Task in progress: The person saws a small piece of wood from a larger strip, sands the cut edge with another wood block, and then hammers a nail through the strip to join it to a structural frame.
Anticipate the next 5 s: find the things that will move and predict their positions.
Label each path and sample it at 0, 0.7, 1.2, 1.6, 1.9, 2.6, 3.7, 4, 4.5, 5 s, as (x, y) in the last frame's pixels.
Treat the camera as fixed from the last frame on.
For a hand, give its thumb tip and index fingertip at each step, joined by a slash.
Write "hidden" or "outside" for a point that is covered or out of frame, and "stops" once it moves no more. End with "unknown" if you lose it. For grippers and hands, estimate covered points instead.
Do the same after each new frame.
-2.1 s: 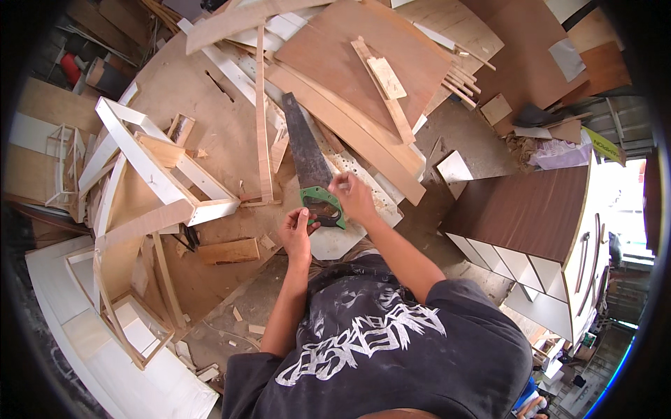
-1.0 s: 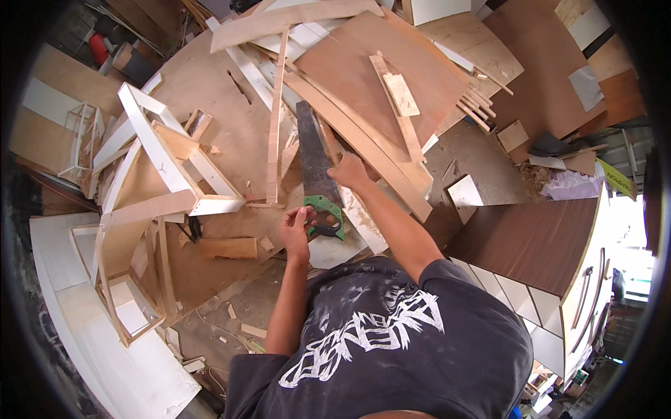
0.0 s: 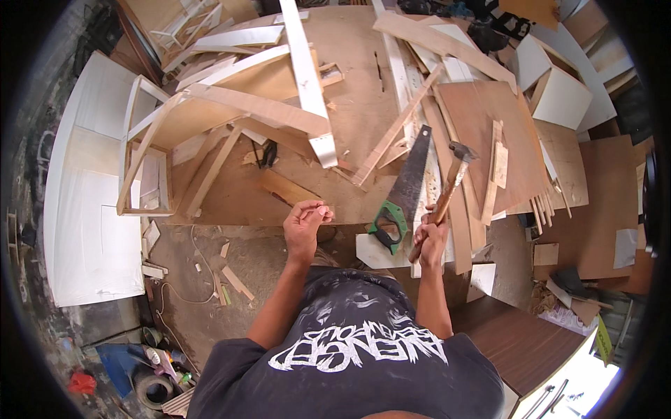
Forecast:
wooden-handled hammer: (443, 199) (337, 166) (364, 169) (361, 161) (362, 156) (348, 151) (338, 139) (340, 141) (359, 119) (361, 120)
small metal nail: hidden (287, 152) (332, 124) (332, 126) (331, 127) (333, 130) stops
left hand: (320, 208)/(320, 202) (278, 152)/(278, 148) (327, 126)/(328, 121) (327, 127)/(327, 123) (326, 129)/(328, 123) (329, 131)/(329, 125) (337, 140)/(321, 133) (335, 141)/(318, 135) (331, 133)/(331, 122) (329, 131)/(331, 126)
right hand: (422, 223)/(427, 206) (326, 200)/(336, 193) (345, 204)/(352, 199) (343, 196)/(350, 191) (341, 191)/(350, 186) (340, 192)/(361, 193) (349, 189)/(368, 182) (346, 190)/(367, 187) (332, 138)/(349, 139) (328, 139)/(348, 139)

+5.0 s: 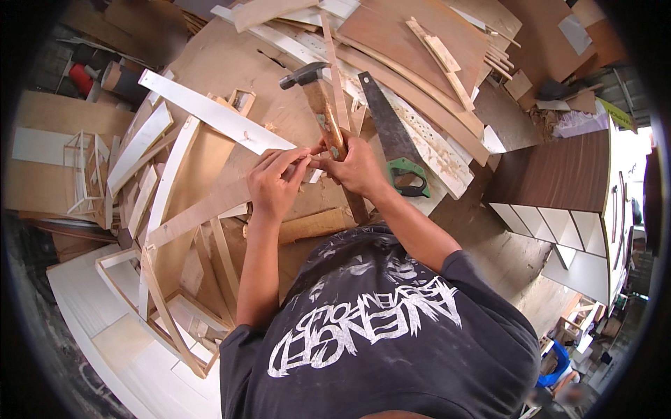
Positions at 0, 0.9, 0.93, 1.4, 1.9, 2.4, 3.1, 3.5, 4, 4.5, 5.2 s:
wooden-handled hammer: (328, 126) (365, 155) (364, 155) (363, 159) (363, 165) (364, 166) (376, 162) (363, 173) (368, 179) (364, 179) (357, 168)
right hand: (309, 164)/(322, 148) (362, 174)/(382, 166) (363, 175)/(382, 166) (360, 178)/(380, 168) (361, 184)/(383, 173) (362, 184)/(381, 174) (368, 179)/(382, 167) (355, 188)/(370, 171) (356, 191)/(371, 177) (352, 192)/(371, 179) (353, 182)/(370, 167)

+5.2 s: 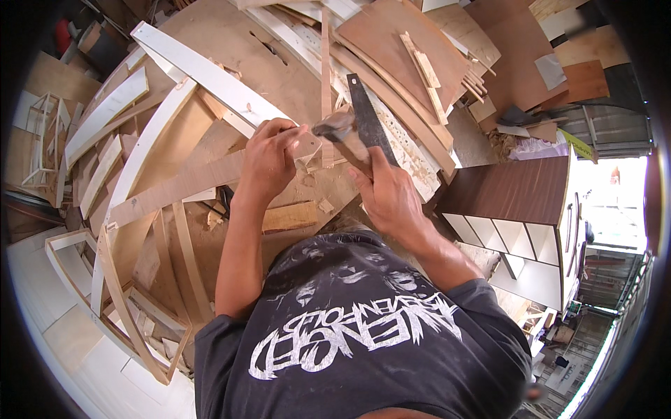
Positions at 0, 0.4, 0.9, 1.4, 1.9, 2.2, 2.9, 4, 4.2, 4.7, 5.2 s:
wooden-handled hammer: (359, 157) (345, 166) (276, 205) (220, 188) (209, 179) (215, 179) (235, 267) (298, 221) stops
left hand: (289, 142)/(304, 128) (287, 140)/(299, 116) (147, 227)/(119, 214) (121, 222)/(113, 210) (116, 215)/(112, 207) (113, 215)/(111, 206) (113, 212)/(107, 201) (281, 248)/(278, 243) (289, 232)/(286, 228) (312, 201)/(310, 195) (302, 227)/(301, 221)
right hand: (355, 169)/(369, 158) (351, 175)/(367, 164) (292, 192)/(301, 165) (259, 178)/(260, 137) (253, 168)/(257, 140) (255, 166)/(260, 139) (262, 228)/(267, 200) (288, 226)/(281, 213) (299, 210)/(294, 198) (305, 164)/(300, 156) (311, 221)/(312, 216)

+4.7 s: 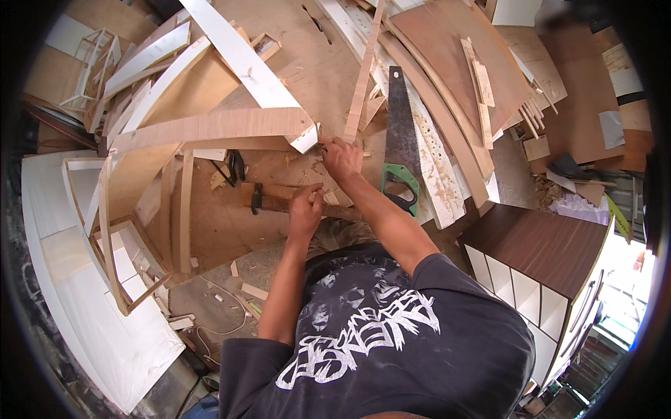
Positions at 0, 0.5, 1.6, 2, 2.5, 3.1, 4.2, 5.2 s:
wooden-handled hammer: (288, 204) (288, 204) (310, 212) (301, 224) (285, 221) stops
small metal nail: hidden (304, 211) (265, 197) (264, 197) (263, 197) (268, 196) stops
left hand: (319, 190)/(319, 183) (297, 213)/(300, 207) (265, 197)/(261, 195) unknown
right hand: (325, 149)/(321, 140) (308, 209)/(312, 205) (321, 222)/(329, 211) (315, 236)/(321, 223) (297, 231)/(302, 224) (291, 225)/(298, 218) stops

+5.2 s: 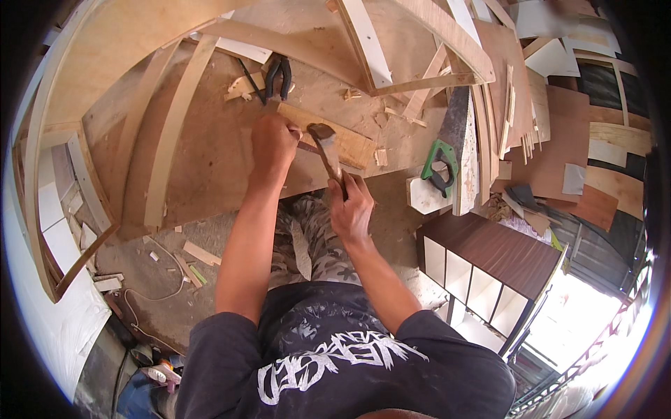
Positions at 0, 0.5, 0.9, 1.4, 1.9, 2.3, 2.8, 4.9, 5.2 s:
wooden-handled hammer: (333, 166) (329, 165) (329, 164) (330, 164) (366, 183) (355, 117) (201, 12) outside outside
small metal nail: (299, 132) (301, 134) (300, 134) (301, 134) (305, 140) (312, 151) (149, 66) outside outside
left hand: (299, 131)/(298, 129) (297, 130)/(295, 129) (296, 128)/(291, 129) (296, 129)/(290, 129) (299, 133)/(298, 131) (306, 173)/(303, 158) (147, 75)/(140, 53) outside outside
right hand: (333, 180)/(339, 171) (331, 182)/(337, 171) (332, 180)/(338, 171) (332, 180)/(338, 170) (364, 204)/(365, 200) (327, 151)/(337, 135) (152, 77)/(174, 57) outside outside

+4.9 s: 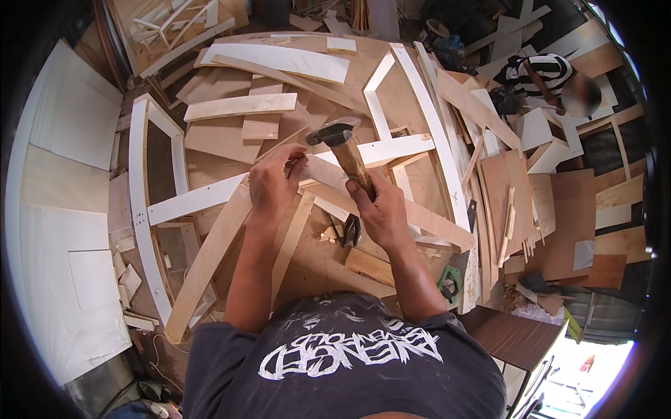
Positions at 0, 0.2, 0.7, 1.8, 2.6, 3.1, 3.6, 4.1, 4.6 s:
left hand: (303, 160)/(301, 148) (302, 162)/(302, 152) (304, 159)/(303, 152) (305, 162)/(285, 156) stops

